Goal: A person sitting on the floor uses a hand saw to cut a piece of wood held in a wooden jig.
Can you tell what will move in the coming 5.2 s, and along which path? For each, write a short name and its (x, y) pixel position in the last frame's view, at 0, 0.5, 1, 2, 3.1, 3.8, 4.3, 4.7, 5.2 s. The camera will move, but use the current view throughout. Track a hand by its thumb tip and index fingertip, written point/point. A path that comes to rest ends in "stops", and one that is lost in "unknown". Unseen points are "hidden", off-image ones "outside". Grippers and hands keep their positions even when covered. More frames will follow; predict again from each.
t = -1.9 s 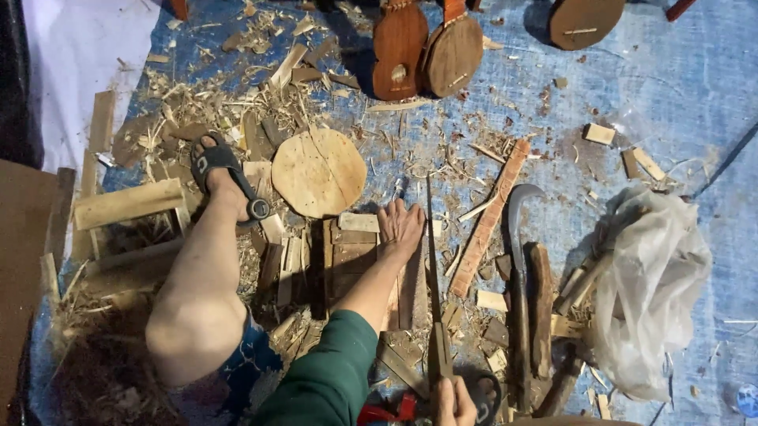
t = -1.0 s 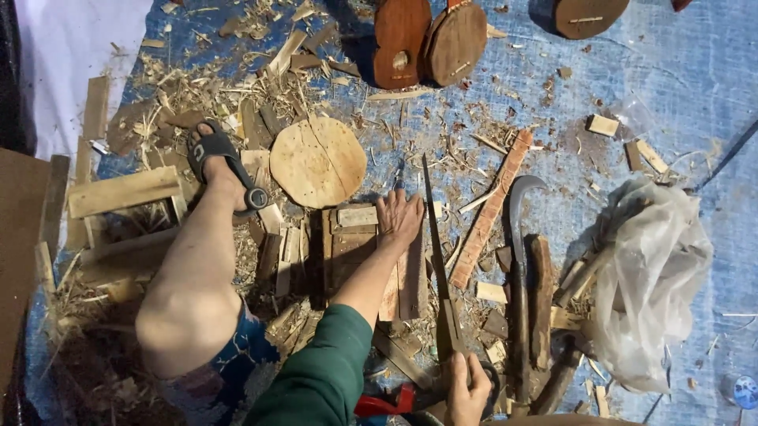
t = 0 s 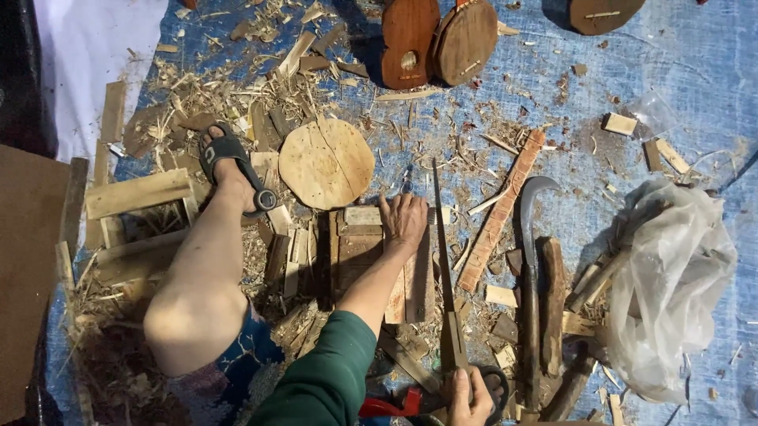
hand saw with wooden handle: (447, 280) (443, 279) (442, 279) (448, 281) (447, 247) (443, 260) (441, 250) (440, 243) (449, 257)
right hand: (462, 374)/(452, 376) (460, 375)/(449, 378) (456, 375)/(446, 377) (469, 376)/(459, 382) (460, 333)/(450, 343) (453, 349)/(446, 350) (448, 329)/(443, 331) (441, 324)/(435, 334) (454, 351)/(444, 357)

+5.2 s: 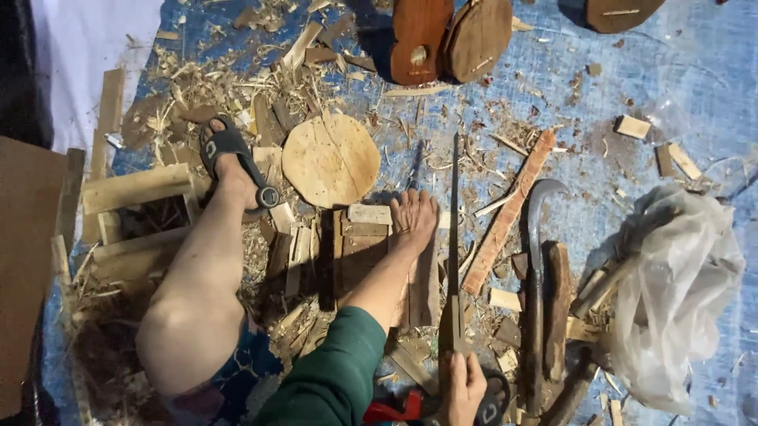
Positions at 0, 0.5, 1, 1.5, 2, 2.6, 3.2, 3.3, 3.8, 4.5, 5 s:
hand saw with wooden handle: (454, 258) (449, 278) (448, 257) (450, 275) (448, 254) (458, 222) (453, 288) (451, 288) (455, 289) (455, 295) (459, 226)
right hand: (457, 355)/(446, 361) (458, 380)/(448, 381) (461, 345)/(453, 358) (463, 375)/(453, 377) (456, 344)/(448, 354) (462, 319)/(453, 330) (467, 392)/(458, 402) (467, 392)/(456, 401) (472, 394)/(461, 401) (470, 397)/(460, 400) (467, 314)/(458, 322)

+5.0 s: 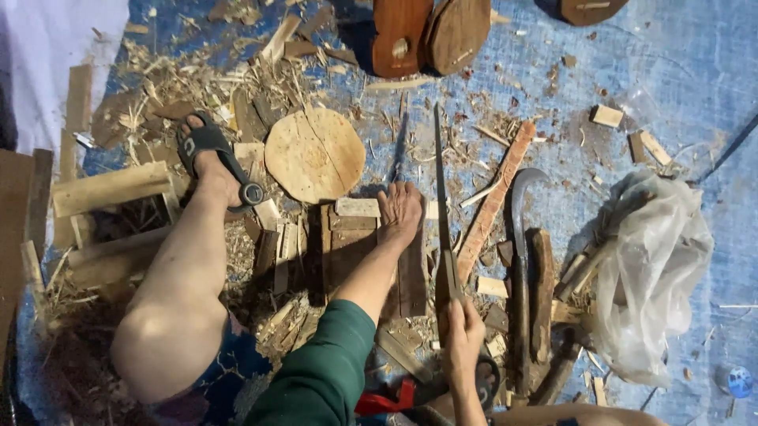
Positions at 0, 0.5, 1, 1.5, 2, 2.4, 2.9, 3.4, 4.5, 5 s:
hand saw with wooden handle: (444, 220) (442, 267) (444, 265) (443, 266) (441, 270) (440, 270) (434, 229) (438, 218) (439, 269) (440, 278)
right hand: (454, 305)/(445, 313) (461, 360)/(452, 375) (463, 361)/(454, 375) (463, 362)/(451, 373) (460, 365)/(449, 376) (456, 364)/(447, 375) (445, 316)/(441, 331) (451, 288)/(442, 298) (461, 360)/(454, 376) (458, 370)/(450, 379)

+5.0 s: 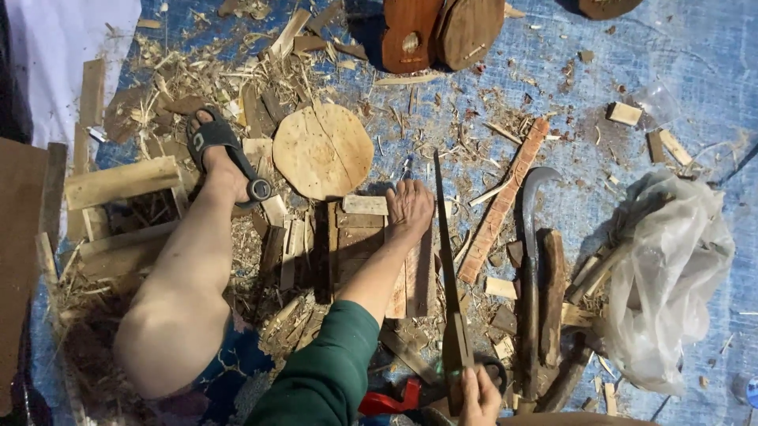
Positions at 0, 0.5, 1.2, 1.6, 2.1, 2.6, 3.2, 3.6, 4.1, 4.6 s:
hand saw with wooden handle: (449, 276) (449, 213) (452, 274) (445, 232) (446, 214) (482, 223) (476, 271) stops
short pale wood strip: (397, 207) (396, 210) (397, 207) (396, 208) (398, 207) (388, 200) (386, 195) (383, 185) (384, 190) (383, 192)
left hand: (426, 188)/(419, 192) (425, 192)/(417, 189) (428, 191)/(420, 193) (427, 190)/(419, 191) (427, 195)/(420, 192) (421, 181)/(411, 178) (419, 199)/(420, 183) (414, 177)/(424, 176) (420, 191)/(420, 186) (408, 203)/(414, 183)
right hand: (466, 368)/(457, 377) (459, 274)/(453, 288) (474, 369)/(467, 379) (461, 306)/(451, 319) (456, 272)/(448, 281) (490, 281)/(480, 289) (482, 315)/(475, 321) (475, 320)/(470, 327) (466, 316)/(456, 321) (469, 315)/(460, 320)

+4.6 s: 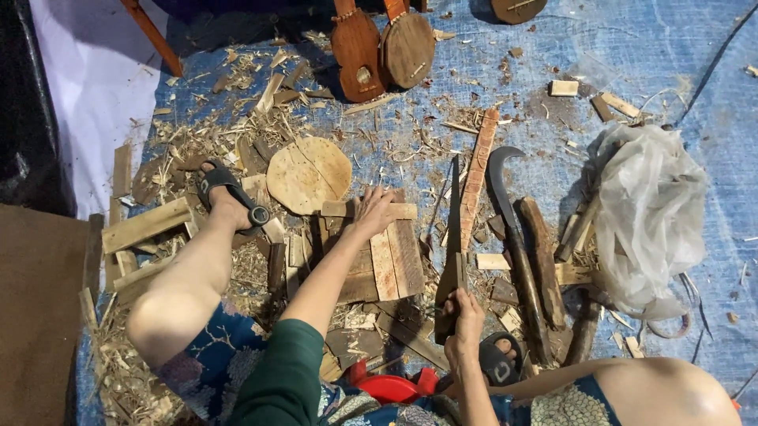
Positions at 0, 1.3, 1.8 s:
hand saw with wooden handle: (454, 251) (445, 244) (427, 225)
left hand: (393, 214)/(394, 196) (412, 199)/(404, 192) (404, 192)/(402, 186)
right hand: (460, 290)/(453, 296) (455, 294)/(444, 310) (446, 291)/(436, 311)

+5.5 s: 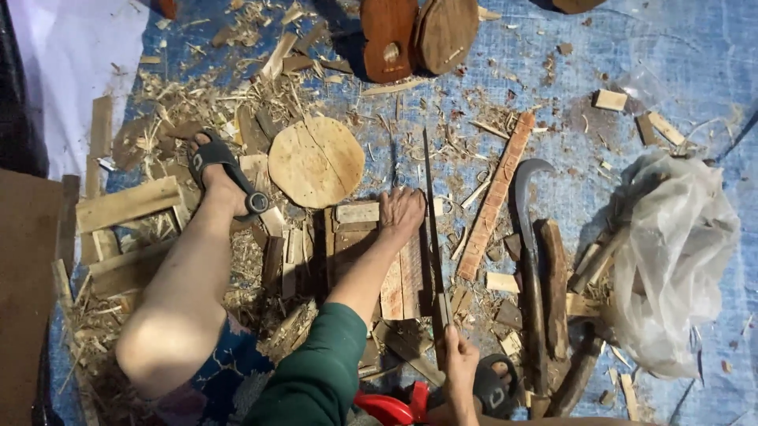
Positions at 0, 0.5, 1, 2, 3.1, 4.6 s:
hand saw with wooden handle: (435, 243) (433, 219) (437, 226) (438, 237) (437, 236) (438, 244)
left hand: (422, 205)/(416, 197) (397, 195)/(404, 188) (426, 208)/(422, 204) stops
right hand: (452, 327)/(443, 350) (450, 301)/(443, 324) (453, 306)/(444, 328) (455, 317)/(444, 337) (454, 315)/(442, 335) (454, 324)/(443, 346)

